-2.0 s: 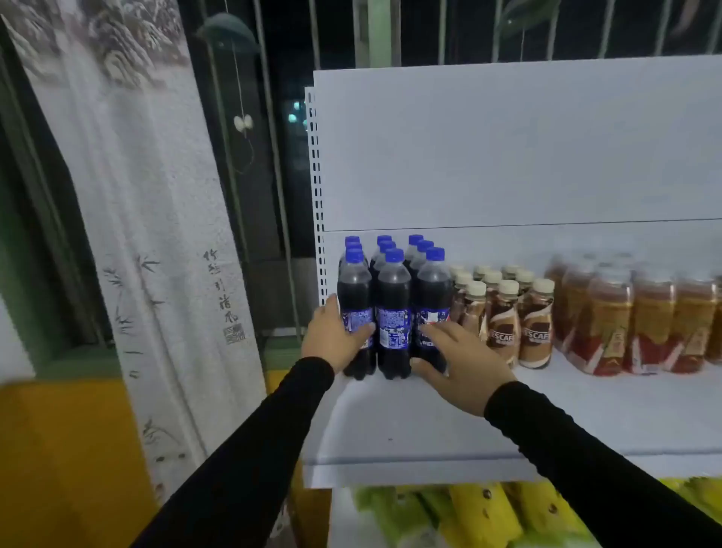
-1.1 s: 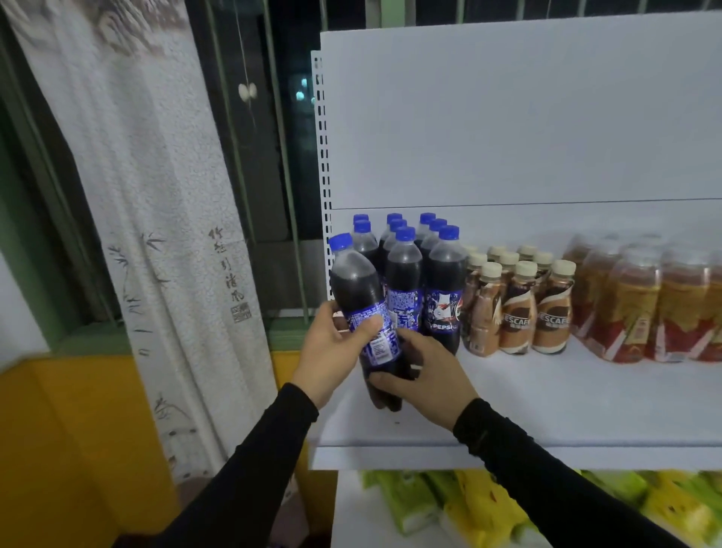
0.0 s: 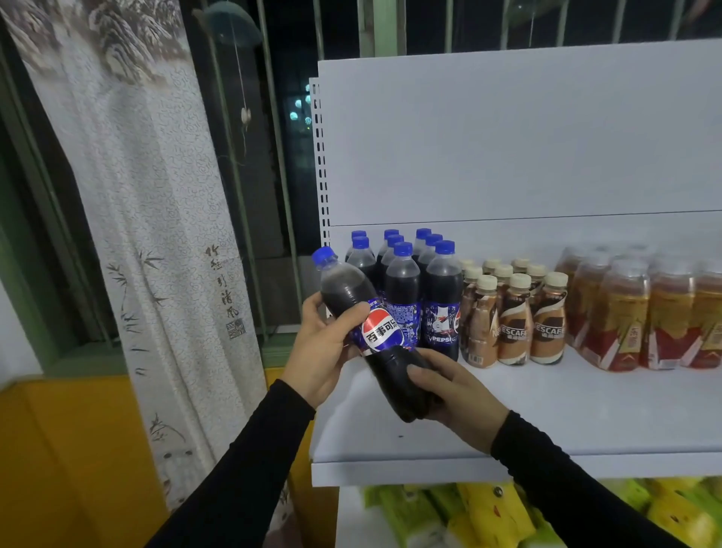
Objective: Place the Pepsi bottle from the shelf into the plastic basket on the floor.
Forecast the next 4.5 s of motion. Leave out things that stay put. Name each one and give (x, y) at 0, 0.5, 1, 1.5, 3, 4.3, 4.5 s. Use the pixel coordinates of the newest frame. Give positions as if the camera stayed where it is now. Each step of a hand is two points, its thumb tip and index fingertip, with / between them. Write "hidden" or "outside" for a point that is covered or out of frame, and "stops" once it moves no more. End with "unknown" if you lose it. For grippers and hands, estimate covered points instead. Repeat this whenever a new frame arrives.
Pepsi bottle with blue cap: (377, 336) (374, 331) (378, 331) (380, 328) (372, 320) (420, 326) (420, 322)
left hand: (364, 307)/(341, 290) (361, 301)/(343, 287) (370, 299)/(351, 282) (375, 301)/(350, 282) (363, 291)/(358, 295) (420, 360)/(410, 287) (420, 348)/(406, 277)
right hand: (408, 372)/(394, 353) (401, 380)/(391, 357) (401, 383)/(401, 351) (395, 390)/(402, 350) (380, 384)/(393, 303) (410, 373)/(421, 329) (417, 375)/(424, 328)

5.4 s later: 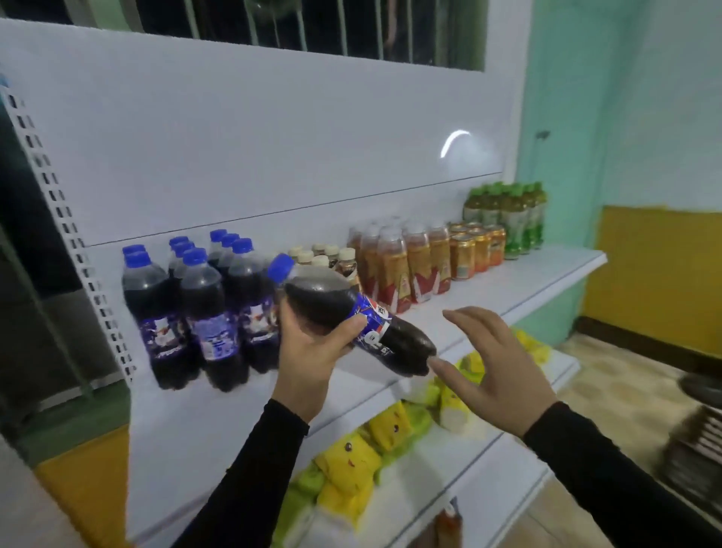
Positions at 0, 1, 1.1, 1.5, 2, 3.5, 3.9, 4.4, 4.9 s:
Pepsi bottle with blue cap: (354, 318) outside outside outside outside outside outside stops
left hand: (361, 323)/(321, 281) outside outside outside outside outside outside outside outside
right hand: (433, 360)/(441, 316) outside outside outside outside outside outside outside outside

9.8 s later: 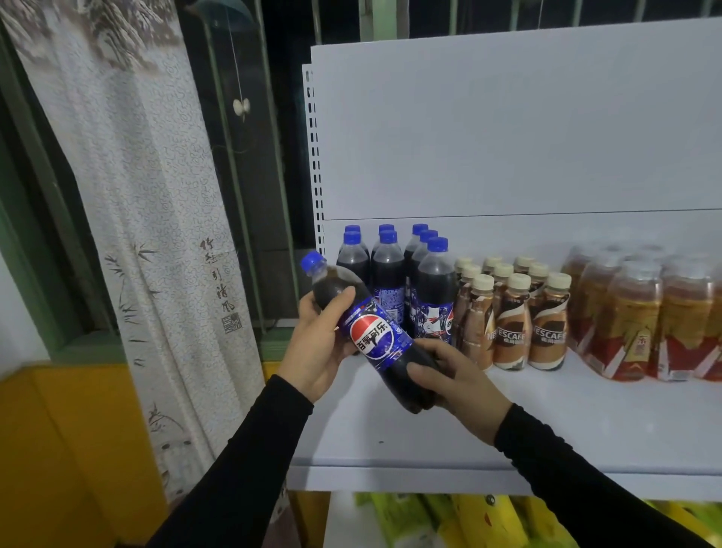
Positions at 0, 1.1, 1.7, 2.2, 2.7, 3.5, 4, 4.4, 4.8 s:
Pepsi bottle with blue cap: (371, 332) (368, 326) (366, 321) (366, 319) (363, 323) (371, 312) (419, 330) (398, 318) (407, 331)
left hand: (351, 292)/(338, 284) (355, 300)/(330, 278) (379, 307)/(338, 273) (353, 296)/(349, 297) (351, 302)/(355, 304) (375, 310)/(349, 260) (418, 358)/(422, 288) (394, 329)/(372, 278) (390, 319)/(362, 269)
right hand: (399, 370)/(403, 345) (399, 371)/(393, 345) (387, 374)/(391, 335) (376, 376)/(396, 299) (377, 370)/(386, 307) (388, 369)/(393, 326) (388, 372)/(396, 327) (417, 374)/(426, 326) (434, 384)/(446, 338)

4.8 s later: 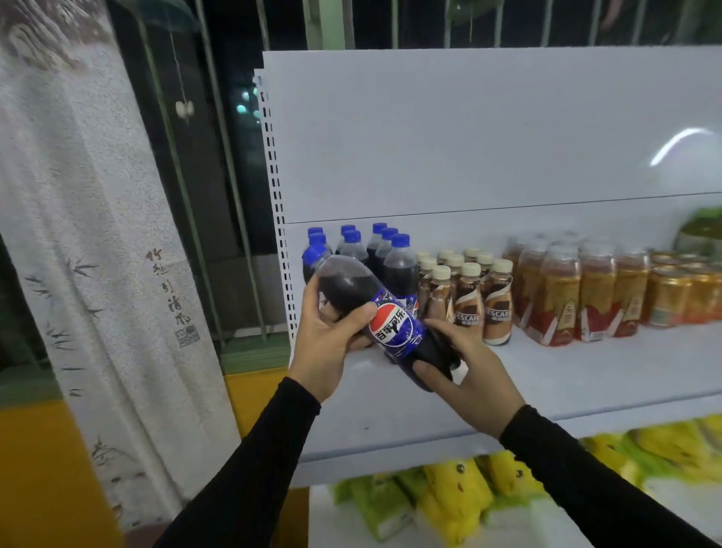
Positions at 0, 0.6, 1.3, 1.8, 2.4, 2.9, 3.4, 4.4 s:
Pepsi bottle with blue cap: (386, 321) outside outside outside outside outside outside outside
left hand: (371, 311)/(337, 268) outside/(671, 322) outside outside outside outside outside outside
right hand: (415, 365)/(422, 323) outside unknown

